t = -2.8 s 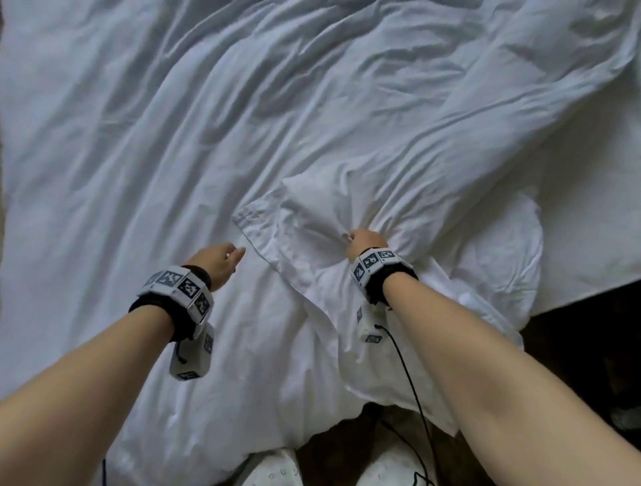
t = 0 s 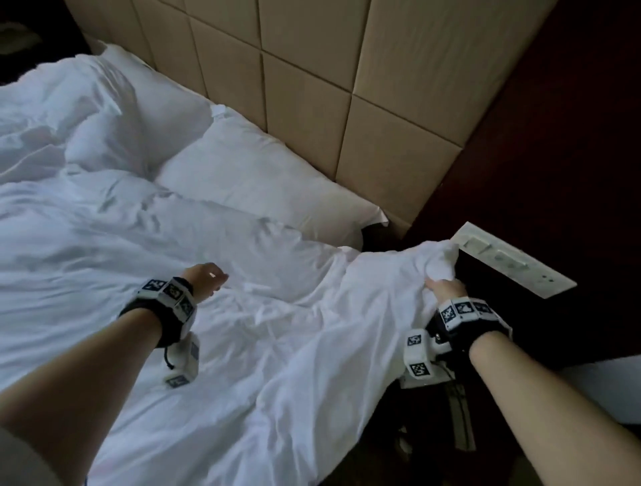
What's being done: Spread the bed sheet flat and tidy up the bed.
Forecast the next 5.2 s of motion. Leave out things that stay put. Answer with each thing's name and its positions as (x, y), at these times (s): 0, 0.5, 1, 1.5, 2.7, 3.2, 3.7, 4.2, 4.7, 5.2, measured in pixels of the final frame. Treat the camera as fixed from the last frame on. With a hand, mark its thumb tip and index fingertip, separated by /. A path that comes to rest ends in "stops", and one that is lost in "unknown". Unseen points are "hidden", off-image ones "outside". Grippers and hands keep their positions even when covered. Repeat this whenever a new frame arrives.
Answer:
white duvet: (200, 311) (218, 305) (218, 305) outside (33, 207) (68, 231) (52, 188) (59, 192) (102, 202) (105, 195)
left hand: (226, 275)/(223, 283) (266, 245)/(262, 249) (132, 230)/(131, 238) (64, 255)/(68, 263) (76, 253)/(58, 253) (97, 265)/(80, 269) (92, 242)/(84, 264) (93, 243)/(72, 261) (112, 253)/(73, 257) (140, 237)/(115, 231)
right hand: (428, 281)/(434, 289) (474, 298)/(483, 301) (255, 202)/(259, 207) (173, 223)/(192, 217) (147, 159)/(161, 156) (128, 157)/(142, 169) (135, 99)/(133, 85) (165, 127)/(181, 115) (213, 158)/(232, 147) (238, 189)/(253, 190)

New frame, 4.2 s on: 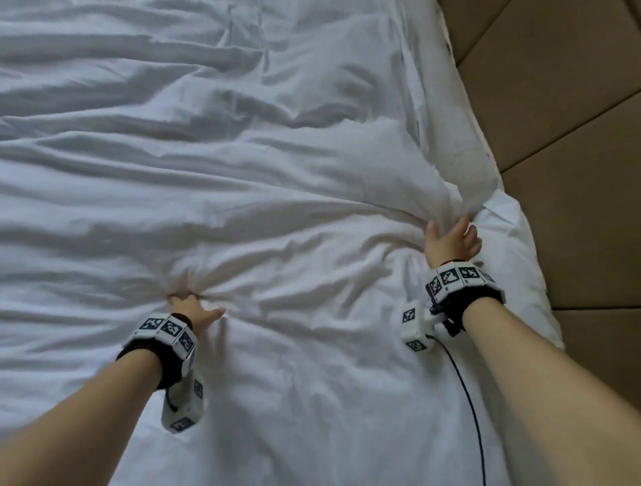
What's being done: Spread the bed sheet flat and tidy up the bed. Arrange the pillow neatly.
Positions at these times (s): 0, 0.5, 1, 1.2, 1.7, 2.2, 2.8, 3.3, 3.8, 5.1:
white duvet: (230, 220) (270, 262) (287, 328) (288, 344) (287, 419) outside stops
left hand: (222, 307)/(186, 302) (234, 339)/(191, 298) (284, 398)/(259, 346) (302, 448)/(280, 389) outside outside unknown
right hand: (432, 223)/(467, 215) (462, 329)/(499, 321) (482, 469)/(490, 454) outside outside outside outside unknown

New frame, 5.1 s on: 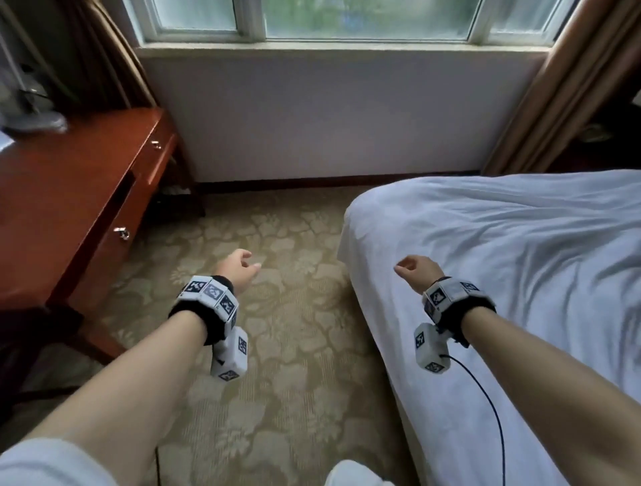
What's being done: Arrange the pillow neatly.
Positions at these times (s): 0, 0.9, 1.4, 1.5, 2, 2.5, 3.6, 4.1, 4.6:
white duvet: (541, 291) (541, 291) (541, 291) (482, 211) (456, 203) (442, 129) outside stops
left hand: (260, 264)/(252, 256) (359, 151)/(358, 150) (387, 174)/(389, 172) (391, 181)/(392, 178) (394, 182)/(392, 186) (378, 143)/(380, 150) (489, 118)/(483, 115) (577, 118)/(574, 122) outside
right hand: (393, 268)/(397, 270) (421, 177)/(423, 184) (421, 201)/(419, 207) (417, 210)/(416, 217) (395, 213)/(395, 223) (391, 158)/(383, 159) (490, 140)/(487, 147) (580, 154)/(573, 158) outside

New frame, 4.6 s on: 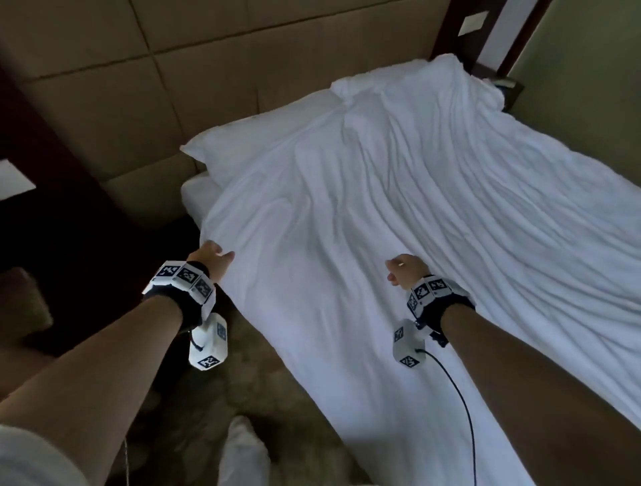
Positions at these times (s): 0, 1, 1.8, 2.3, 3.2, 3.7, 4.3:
white duvet: (421, 230) (370, 244) (330, 194) (328, 164) (363, 190) (480, 312) (558, 379)
left hand: (232, 252)/(219, 251) (245, 222)/(226, 218) (166, 188)/(163, 181) (189, 177)/(197, 169) (195, 210)/(216, 208) (288, 336)/(279, 335) (352, 268)/(344, 271)
right hand: (386, 260)/(384, 274) (353, 299)/(367, 304) (252, 238)/(271, 240) (246, 167)/(250, 157) (317, 180)/(317, 185) (425, 416)/(422, 419) (477, 370)/(491, 368)

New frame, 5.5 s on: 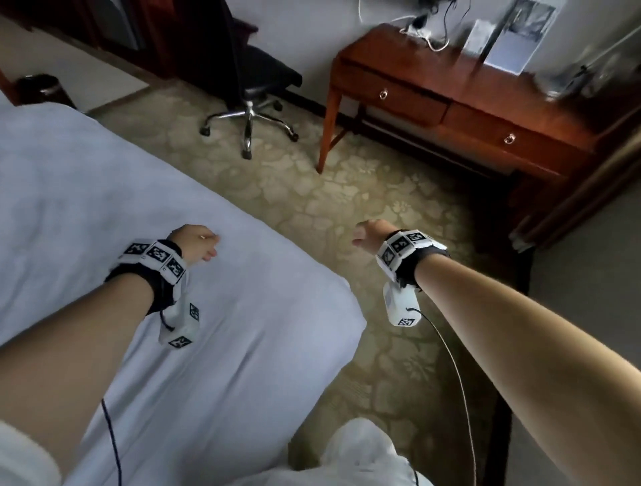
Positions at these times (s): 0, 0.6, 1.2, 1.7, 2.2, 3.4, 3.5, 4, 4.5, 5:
left hand: (220, 239)/(218, 245) (322, 138)/(317, 145) (267, 71)/(264, 76) (140, 43)/(144, 50) (13, 19)/(17, 29) outside outside outside outside outside
right hand: (353, 239)/(357, 236) (404, 126)/(403, 131) (320, 62)/(320, 69) (188, 28)/(193, 33) outside/(67, 3) outside outside outside outside outside

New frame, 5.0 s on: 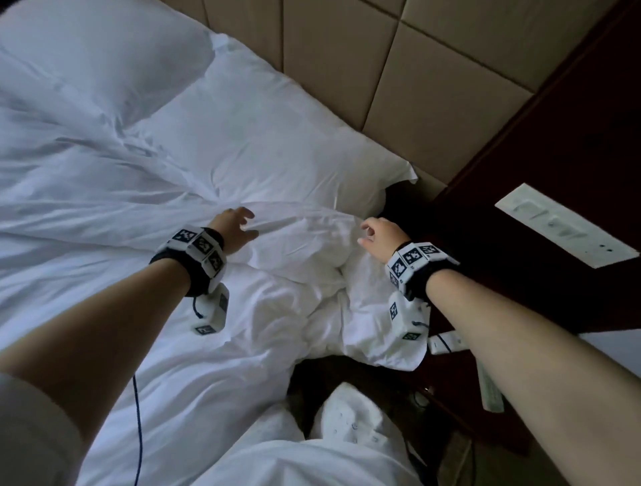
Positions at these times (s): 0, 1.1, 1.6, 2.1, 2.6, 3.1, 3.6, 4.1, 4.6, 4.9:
white duvet: (140, 271) outside outside outside outside outside outside stops
left hand: (256, 231)/(250, 218) (130, 337)/(146, 327) outside outside outside outside outside unknown
right hand: (358, 240)/(362, 229) (271, 362)/(271, 348) outside (148, 382)/(159, 356) (126, 277)/(151, 243) (162, 253)/(183, 250) (137, 261)/(152, 251) outside unknown

